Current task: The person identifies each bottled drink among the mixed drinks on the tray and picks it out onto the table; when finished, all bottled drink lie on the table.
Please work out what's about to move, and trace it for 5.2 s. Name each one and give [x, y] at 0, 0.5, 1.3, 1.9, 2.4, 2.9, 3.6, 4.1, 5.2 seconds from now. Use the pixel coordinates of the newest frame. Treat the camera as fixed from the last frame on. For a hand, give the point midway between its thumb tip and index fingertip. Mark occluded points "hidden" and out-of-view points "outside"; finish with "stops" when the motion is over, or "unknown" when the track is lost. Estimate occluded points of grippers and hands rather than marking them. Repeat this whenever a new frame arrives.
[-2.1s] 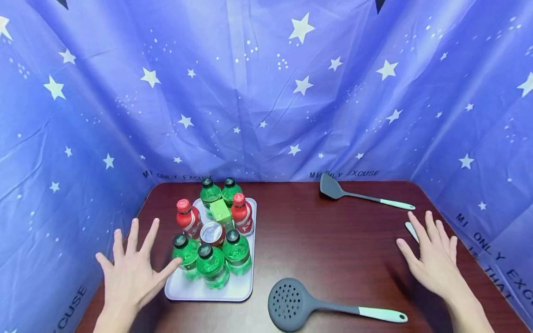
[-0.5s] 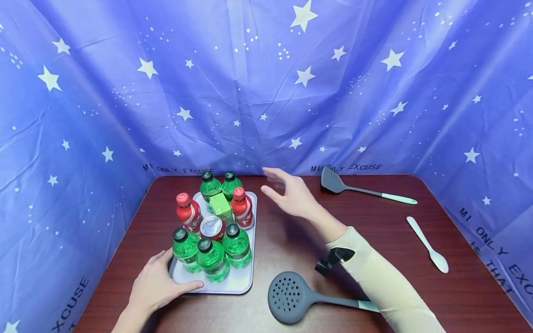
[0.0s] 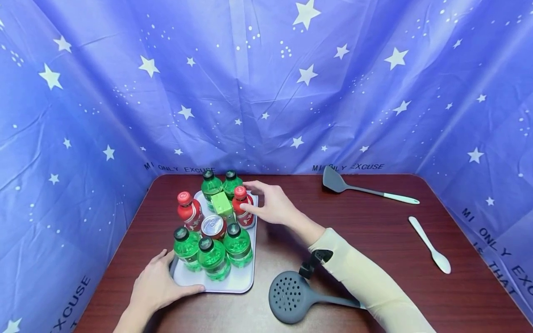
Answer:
red cola bottle: [243, 207] [243, 207] [269, 188] [290, 183] [302, 187] stops
right hand: [245, 196] [242, 205] [268, 185] [292, 180] [303, 183] [305, 182] [297, 153] [256, 152] [233, 186]

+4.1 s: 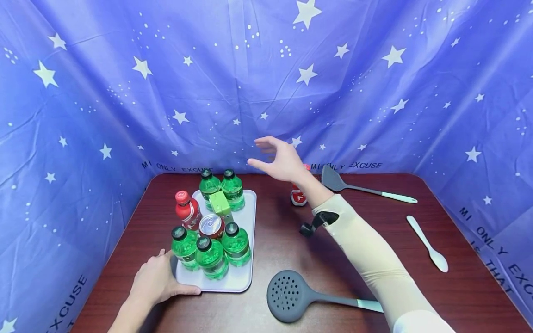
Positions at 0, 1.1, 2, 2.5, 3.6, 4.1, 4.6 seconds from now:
green soda bottle with black cap: [232, 190] [232, 189] [244, 181] [264, 181] [329, 190] [334, 186] [331, 185]
right hand: [255, 151] [232, 185] [243, 174] [264, 178] [334, 186] [341, 182] [338, 182]

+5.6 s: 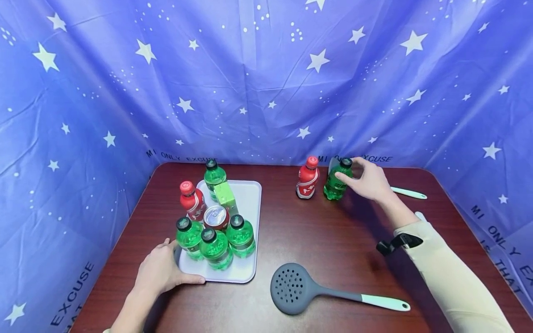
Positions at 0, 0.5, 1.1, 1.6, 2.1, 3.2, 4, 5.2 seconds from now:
green soda bottle with black cap: [241, 237] [241, 237] [241, 237] [241, 237] [241, 237] [241, 239] [261, 219] [350, 201]
right hand: [347, 168] [347, 138] [309, 153] [275, 184] [254, 211] [240, 238] [261, 219] [354, 197]

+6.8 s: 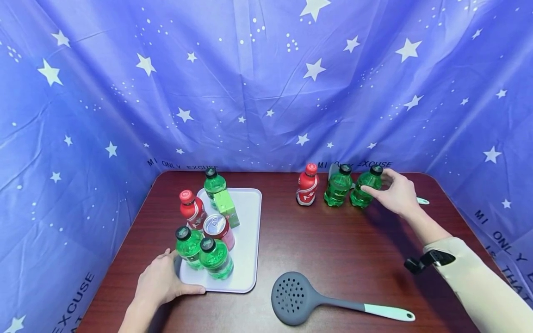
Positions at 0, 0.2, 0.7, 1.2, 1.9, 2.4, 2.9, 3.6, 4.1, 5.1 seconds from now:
green soda bottle with black cap: [216, 259] [216, 259] [216, 259] [216, 259] [216, 259] [216, 259] [216, 259] [216, 259] [215, 259] [239, 242]
right hand: [375, 182] [376, 182] [377, 181] [374, 154] [323, 154] [268, 190] [235, 227] [217, 256] [213, 259] [238, 242]

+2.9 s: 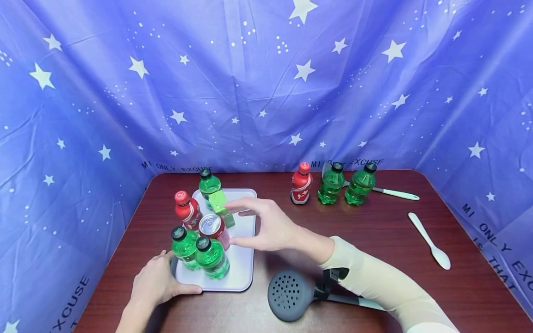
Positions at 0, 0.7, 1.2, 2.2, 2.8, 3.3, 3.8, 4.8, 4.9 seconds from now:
green soda bottle with black cap: [212, 259] [212, 259] [211, 259] [235, 241] [285, 208] [332, 204] [362, 204] [387, 188] [387, 187]
right hand: [230, 226] [213, 255] [209, 258] [233, 240] [286, 207] [336, 200] [368, 200] [396, 182] [396, 181]

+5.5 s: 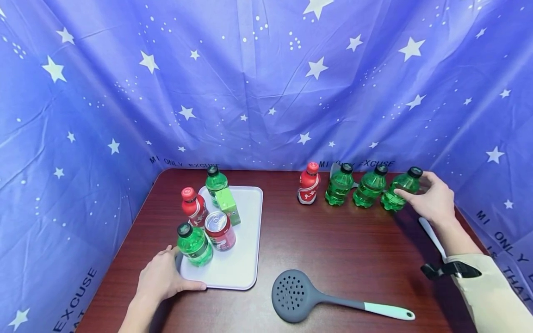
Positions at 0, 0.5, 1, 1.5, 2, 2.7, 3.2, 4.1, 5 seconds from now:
right hand: [411, 183] [411, 182] [414, 168] [396, 136] [352, 131] [298, 129] [257, 136] [216, 162] [215, 179]

